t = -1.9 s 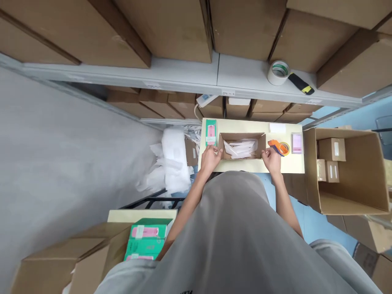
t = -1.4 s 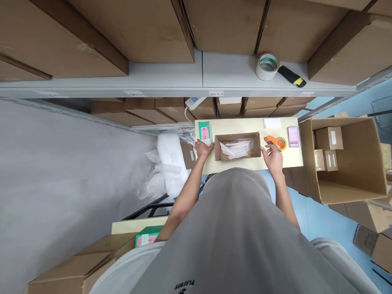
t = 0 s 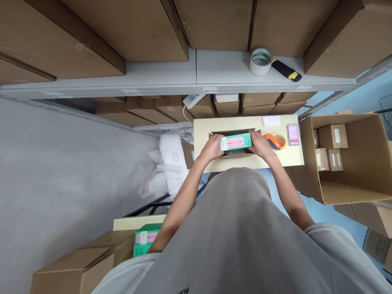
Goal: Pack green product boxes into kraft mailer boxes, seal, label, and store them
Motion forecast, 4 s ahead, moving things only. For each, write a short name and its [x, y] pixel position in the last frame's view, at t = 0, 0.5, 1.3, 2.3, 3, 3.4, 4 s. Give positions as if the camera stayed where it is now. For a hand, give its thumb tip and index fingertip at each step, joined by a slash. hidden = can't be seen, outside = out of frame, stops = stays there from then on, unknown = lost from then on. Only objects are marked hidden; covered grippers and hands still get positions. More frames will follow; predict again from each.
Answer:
kraft mailer box: [235, 145] [234, 145] [235, 145] [236, 143] [185, 183] [109, 285] outside
green product box: [236, 142] [235, 144] [236, 147] [233, 147] [180, 195] outside outside
left hand: [220, 152]/[225, 140] [221, 153]/[225, 143] [222, 154]/[227, 145] [211, 147]/[212, 150] [158, 211]/[160, 216] outside outside
right hand: [250, 148]/[247, 132] [249, 147]/[245, 139] [249, 149]/[245, 141] [259, 147]/[259, 148] [213, 169]/[218, 169] [125, 255]/[134, 248] outside

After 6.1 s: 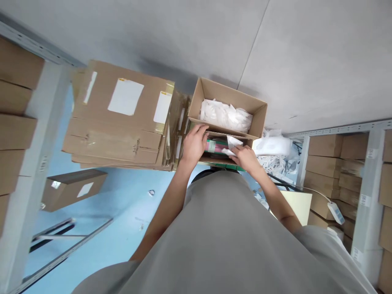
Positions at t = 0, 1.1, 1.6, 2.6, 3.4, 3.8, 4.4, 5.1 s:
kraft mailer box: [224, 147] [225, 150] [222, 148] [220, 151] [277, 199] [303, 240] [300, 248] [300, 248]
green product box: [217, 147] [217, 147] [217, 147] [217, 147] [275, 199] [306, 239] hidden hidden
white foam padding: [233, 145] [224, 151] [224, 151] [224, 151] [271, 199] [298, 237] [300, 246] [300, 246]
small white foam padding piece: hidden [210, 110] [230, 136] [233, 148] [278, 201] [302, 242] hidden hidden
left hand: [207, 133]/[211, 127] [205, 134]/[211, 129] [206, 134]/[212, 129] [191, 158]/[188, 160] [259, 187]/[256, 188] [294, 221]/[292, 222] [295, 242]/[294, 233] [298, 236]/[309, 231]
right hand: [231, 155]/[232, 153] [211, 112]/[211, 110] [235, 143]/[232, 142] [245, 161]/[246, 162] [284, 221]/[281, 224] [302, 260]/[299, 261] [297, 261]/[294, 256] [297, 259]/[309, 261]

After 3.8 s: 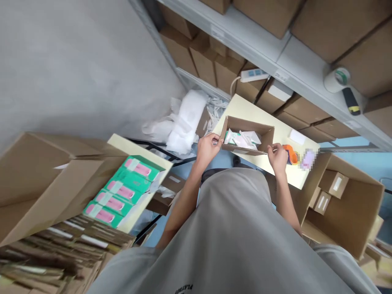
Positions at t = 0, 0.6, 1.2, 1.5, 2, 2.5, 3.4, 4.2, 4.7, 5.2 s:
kraft mailer box: [247, 136] [267, 137] [268, 137] [268, 138] [266, 138] [264, 137] [264, 138] [265, 137] [264, 138] [265, 133]
orange and blue tape dispenser: [290, 154] [290, 154] [290, 154] [290, 154] [290, 154] [290, 154] [290, 154] [289, 154] [293, 144] [278, 131]
white foam padding: [243, 140] [265, 136] [265, 136] [265, 136] hidden hidden hidden hidden hidden hidden
left hand: [220, 140]/[220, 142] [255, 141]/[252, 137] [253, 135]/[252, 120] [251, 135]/[253, 121] [248, 137]/[252, 131] [247, 132]/[247, 128] [248, 134]/[248, 130] [251, 134]/[254, 130] [253, 137]/[257, 136] [255, 130]/[257, 131]
right hand: [268, 146]/[269, 149] [273, 149]/[274, 146] [278, 144]/[286, 132] [278, 144]/[293, 131] [279, 144]/[278, 142] [279, 141]/[278, 142] [281, 142]/[280, 143] [285, 158]/[290, 153] [289, 148]/[292, 147] [275, 137]/[271, 135]

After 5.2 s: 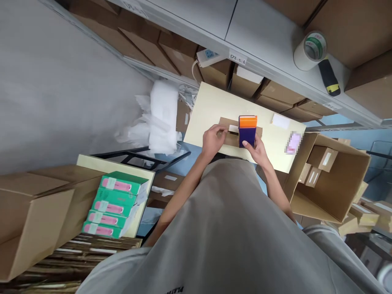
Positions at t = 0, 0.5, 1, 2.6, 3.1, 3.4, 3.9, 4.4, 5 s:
orange and blue tape dispenser: [247, 131] [230, 138] [229, 146] [232, 135] [235, 135] [255, 139] [275, 143] [272, 138] [273, 140]
left hand: [225, 131]/[228, 130] [219, 129]/[217, 123] [219, 136]/[218, 138] [219, 129]/[217, 129] [222, 129]/[218, 129] [220, 129]/[217, 129] [218, 129]/[214, 130] [215, 128]/[211, 129] [219, 127]/[217, 130]
right hand: [243, 141]/[243, 134] [232, 151]/[235, 141] [231, 155]/[236, 147] [230, 142]/[243, 141] [233, 143]/[247, 143] unknown

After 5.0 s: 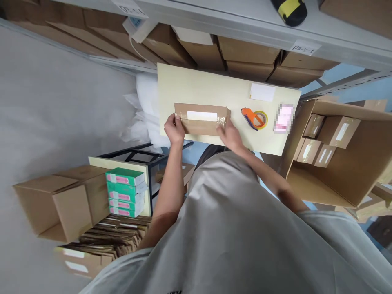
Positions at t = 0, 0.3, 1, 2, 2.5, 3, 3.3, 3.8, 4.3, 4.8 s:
kraft mailer box: [202, 119] [201, 117] [196, 109] [190, 108] stops
orange and blue tape dispenser: [254, 118] [254, 118] [254, 118] [253, 119] [255, 118] [245, 121] [234, 141] [229, 174] [235, 188] [234, 190]
left hand: [179, 115]/[179, 118] [193, 116]/[183, 118] [178, 116]/[179, 117] [186, 122]/[191, 118] [200, 128]/[205, 124] [222, 136]/[223, 130] [231, 152]/[226, 148] [229, 184]/[227, 178] [211, 240]/[211, 218] [211, 239]/[215, 222]
right hand: [218, 123]/[228, 113] [213, 116]/[229, 108] unknown

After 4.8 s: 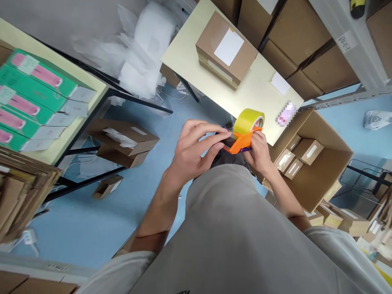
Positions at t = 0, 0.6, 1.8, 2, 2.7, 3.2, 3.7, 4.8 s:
kraft mailer box: [227, 50] [227, 50] [227, 50] [227, 50] [216, 41] [236, 45] [243, 56] [243, 58]
orange and blue tape dispenser: [245, 133] [242, 116] [248, 99] [248, 99] [248, 103] [238, 105] [243, 108] [247, 112]
left hand: [225, 147]/[229, 138] [226, 115]/[222, 118] [219, 75]/[219, 81] [220, 75]/[219, 80] [228, 72]/[218, 72] [235, 71]/[227, 65] [238, 78]/[232, 73] [239, 78]/[232, 76]
right hand: [241, 146]/[234, 141] [241, 134]/[240, 131] [246, 109]/[249, 109] [245, 109]/[249, 109] [243, 112]/[246, 112] [233, 117]/[235, 115] [232, 116]/[233, 115] [238, 123]/[239, 120]

